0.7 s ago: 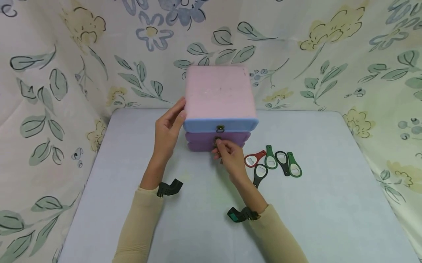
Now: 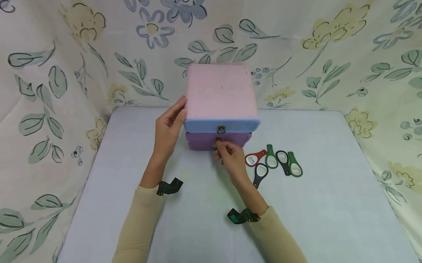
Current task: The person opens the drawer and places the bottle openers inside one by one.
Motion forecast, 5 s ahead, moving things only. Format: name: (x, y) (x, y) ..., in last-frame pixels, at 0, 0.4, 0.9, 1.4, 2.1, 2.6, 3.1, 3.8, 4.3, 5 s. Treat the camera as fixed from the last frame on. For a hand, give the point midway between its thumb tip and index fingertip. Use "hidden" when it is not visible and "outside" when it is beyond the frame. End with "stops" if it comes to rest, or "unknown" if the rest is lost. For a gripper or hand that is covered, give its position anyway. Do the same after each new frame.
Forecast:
purple drawer: (219, 137) (219, 138) (219, 137) (219, 139) (220, 141) (221, 143) (221, 145) (220, 148) stops
right hand: (216, 145) (217, 143) (217, 143) (217, 146) (219, 152) (219, 158) (220, 162) (220, 173) (219, 174) (224, 179)

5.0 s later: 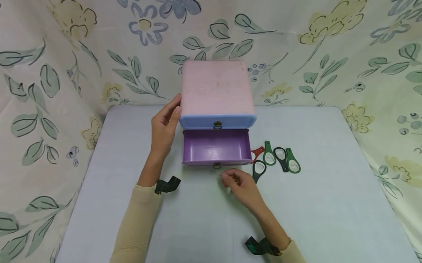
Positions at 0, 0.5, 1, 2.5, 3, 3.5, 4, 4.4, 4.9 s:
right hand: (222, 177) (239, 174) (253, 168) (260, 170) (261, 174) (256, 172) (254, 171) (254, 173) (257, 173)

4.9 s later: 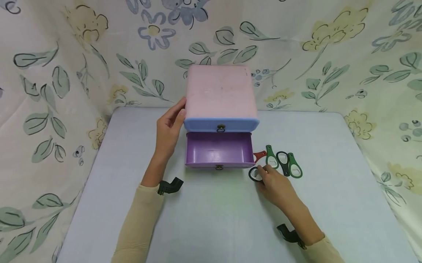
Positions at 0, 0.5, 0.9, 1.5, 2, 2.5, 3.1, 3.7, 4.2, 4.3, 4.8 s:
black bottle opener: (256, 175) (262, 175) (262, 171) (268, 159) (257, 147) (236, 145) (219, 151) stops
right hand: (259, 176) (263, 176) (263, 173) (268, 162) (257, 149) (237, 145) (222, 147) (241, 149) (255, 148) (257, 147) (275, 150)

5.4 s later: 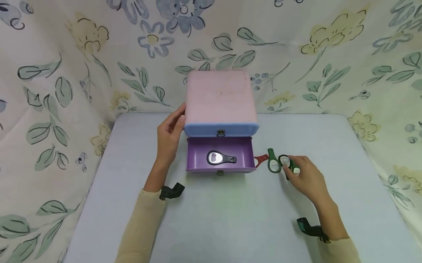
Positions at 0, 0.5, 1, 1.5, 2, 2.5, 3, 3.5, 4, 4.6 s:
black bottle opener: (285, 164) (285, 163) (286, 164) (285, 165) (284, 167) (281, 163) (281, 162) (282, 163) (280, 163) (273, 159)
right hand: (287, 164) (287, 164) (285, 162) (286, 164) (285, 167) (282, 166) (282, 164) (282, 164) (279, 163) (271, 160)

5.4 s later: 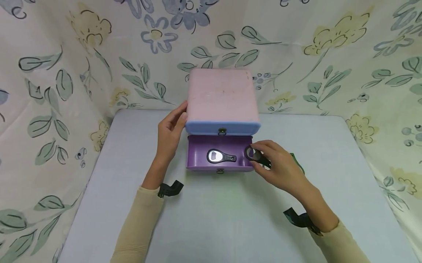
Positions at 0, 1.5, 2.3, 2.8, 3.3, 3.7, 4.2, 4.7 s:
black bottle opener: (256, 156) (224, 152) (222, 160) stops
right hand: (253, 156) (222, 155) (230, 158) (251, 152) (261, 148) (264, 146) (254, 157) (252, 160)

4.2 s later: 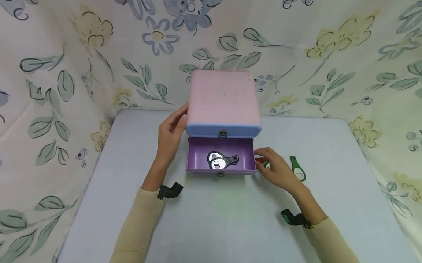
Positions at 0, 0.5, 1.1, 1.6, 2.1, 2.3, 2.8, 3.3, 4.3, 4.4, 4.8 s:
green bottle opener: (266, 166) (266, 166) (273, 158) (278, 159) (277, 171) (277, 176) (277, 189) stops
right hand: (255, 159) (253, 162) (250, 167) (255, 169) (257, 170) (258, 170) (258, 173) (257, 174) (262, 180) (263, 179) (269, 176)

